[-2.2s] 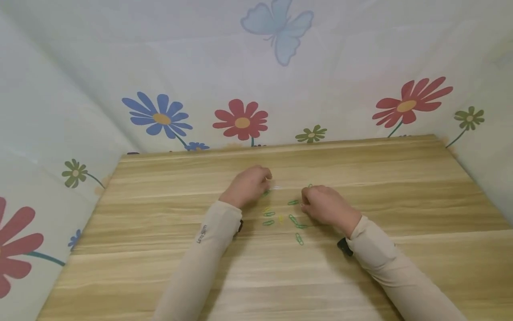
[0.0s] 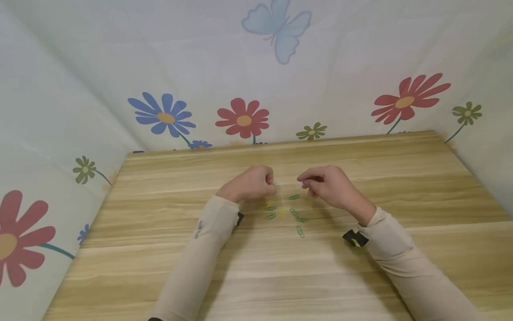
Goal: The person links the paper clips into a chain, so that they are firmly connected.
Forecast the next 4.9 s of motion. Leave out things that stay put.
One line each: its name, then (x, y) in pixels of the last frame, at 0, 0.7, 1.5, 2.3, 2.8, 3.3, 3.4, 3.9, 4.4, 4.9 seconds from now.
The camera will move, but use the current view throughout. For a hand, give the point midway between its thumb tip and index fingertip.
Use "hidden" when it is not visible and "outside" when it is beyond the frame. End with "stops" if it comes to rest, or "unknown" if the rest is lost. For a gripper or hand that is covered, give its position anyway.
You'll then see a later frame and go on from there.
green paper clip: (275, 184) (281, 168) (301, 171) (300, 170) (297, 171) (299, 174) (300, 174) (310, 165) stops
white paper clip: (301, 185) (303, 179) (310, 171) (310, 169) (302, 173) (302, 180) (302, 180) hidden hidden hidden
left hand: (264, 187) (276, 169) (293, 171) (290, 170) (289, 168) (292, 170) (292, 170) (289, 173) (288, 187) (286, 194)
right hand: (295, 182) (296, 174) (303, 164) (309, 165) (297, 173) (295, 182) (297, 181) (309, 171) stops

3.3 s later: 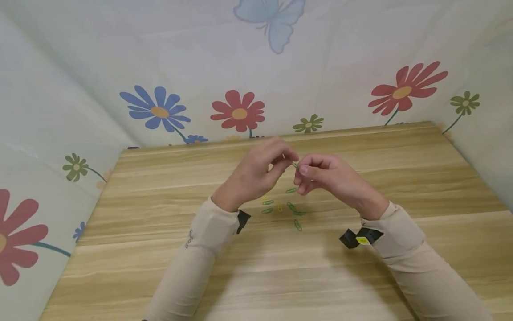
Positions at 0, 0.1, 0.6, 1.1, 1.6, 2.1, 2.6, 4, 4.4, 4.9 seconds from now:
green paper clip: (296, 165) (297, 164) (307, 155) (310, 155) (310, 156) (306, 158) (303, 159) (307, 160) (309, 157) (311, 158)
green paper clip: (291, 190) (291, 190) (291, 190) (291, 190) (292, 183) (292, 176) (294, 153) (300, 155) stops
left hand: (288, 161) (288, 161) (286, 165) (286, 180) (283, 188) (281, 180) (286, 158) (291, 160) (291, 162) (285, 161)
right hand: (292, 173) (294, 172) (306, 162) (311, 160) (310, 161) (307, 164) (305, 166) (309, 166) stops

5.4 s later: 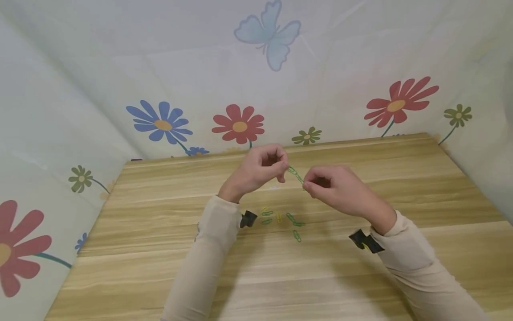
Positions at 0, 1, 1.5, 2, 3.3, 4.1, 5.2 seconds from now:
green paper clip: (300, 178) (304, 181) (309, 183) (315, 177) (320, 173) (320, 173) hidden
white paper clip: hidden (306, 189) (314, 189) (319, 183) (326, 178) stops
green paper clip: (292, 170) (299, 172) (301, 173) (309, 163) (314, 160) (315, 159) (311, 162)
white paper clip: hidden (276, 188) (276, 188) (276, 188) (276, 187) (290, 166) (301, 159)
left hand: (281, 167) (288, 169) (291, 169) (289, 160) (268, 189) (283, 165) (290, 156)
right hand: (299, 188) (293, 179) (299, 181) (305, 172) stops

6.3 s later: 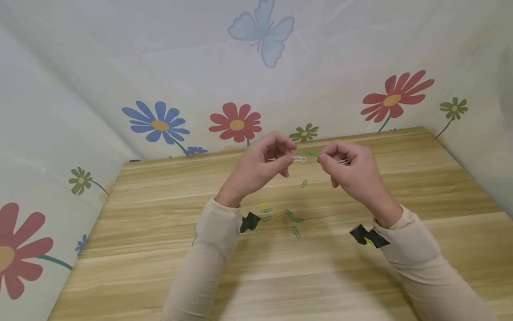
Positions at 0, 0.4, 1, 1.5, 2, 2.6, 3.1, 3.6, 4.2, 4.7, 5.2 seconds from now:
white paper clip: (343, 161) (337, 167) (331, 174) (329, 172) (328, 176) hidden hidden hidden hidden hidden hidden
green paper clip: (313, 153) (308, 165) (306, 166) (308, 162) (308, 165) (302, 167) hidden hidden (324, 165) (339, 157) (340, 154)
white paper clip: (299, 159) (300, 164) (298, 160) (301, 155) (300, 155) (298, 157) (299, 158) (298, 159) (301, 156) (316, 143) (322, 139)
left hand: (289, 155) (294, 160) (291, 154) (293, 150) (288, 149) (287, 151) (288, 151) (286, 148) (288, 148) (281, 168) (259, 197)
right hand: (313, 161) (313, 171) (313, 176) (314, 172) (313, 176) (301, 163) (292, 167) (296, 164) (301, 160) (315, 151) (320, 147)

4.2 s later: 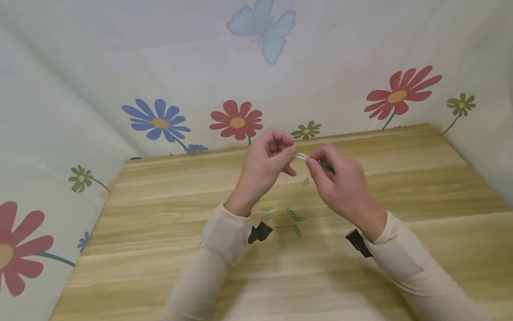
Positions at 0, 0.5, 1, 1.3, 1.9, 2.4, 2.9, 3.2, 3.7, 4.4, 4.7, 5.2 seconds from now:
white paper clip: hidden hidden hidden hidden (337, 166) (337, 168) (334, 172) (336, 171) (337, 170) (335, 177) (332, 175) hidden
green paper clip: (325, 166) (342, 158) (342, 155) (342, 153) (343, 148) (340, 151) hidden hidden hidden hidden hidden hidden
white paper clip: (302, 156) (318, 143) (324, 139) (335, 131) (341, 127) (335, 133) (326, 142) (325, 141) (326, 143) (319, 152) (314, 152) (313, 155)
left hand: (289, 148) (283, 167) (260, 195) (254, 195) (256, 196) (260, 203) (260, 202) (259, 198) (267, 194) (271, 200) (271, 203) (274, 195)
right hand: (303, 161) (317, 152) (322, 147) (330, 140) (336, 140) (331, 144) (324, 150) (324, 150) (324, 150) (318, 158) (314, 157) (313, 160)

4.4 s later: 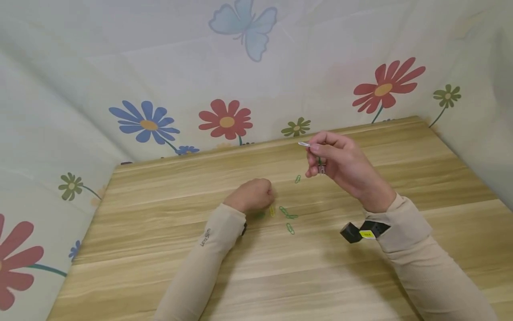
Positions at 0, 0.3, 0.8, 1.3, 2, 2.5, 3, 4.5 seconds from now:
white paper clip: (305, 144) (300, 145) (299, 148) (288, 157) (283, 162) (280, 166) (284, 168) hidden
green paper clip: hidden hidden hidden (279, 158) (275, 159) (280, 160) (283, 159) (306, 138)
left hand: (263, 198) (262, 200) (265, 192) (273, 160) (266, 152) (271, 155) (272, 156) (252, 213)
right hand: (304, 150) (300, 150) (299, 153) (290, 161) (283, 167) (272, 168) (276, 172) (305, 147)

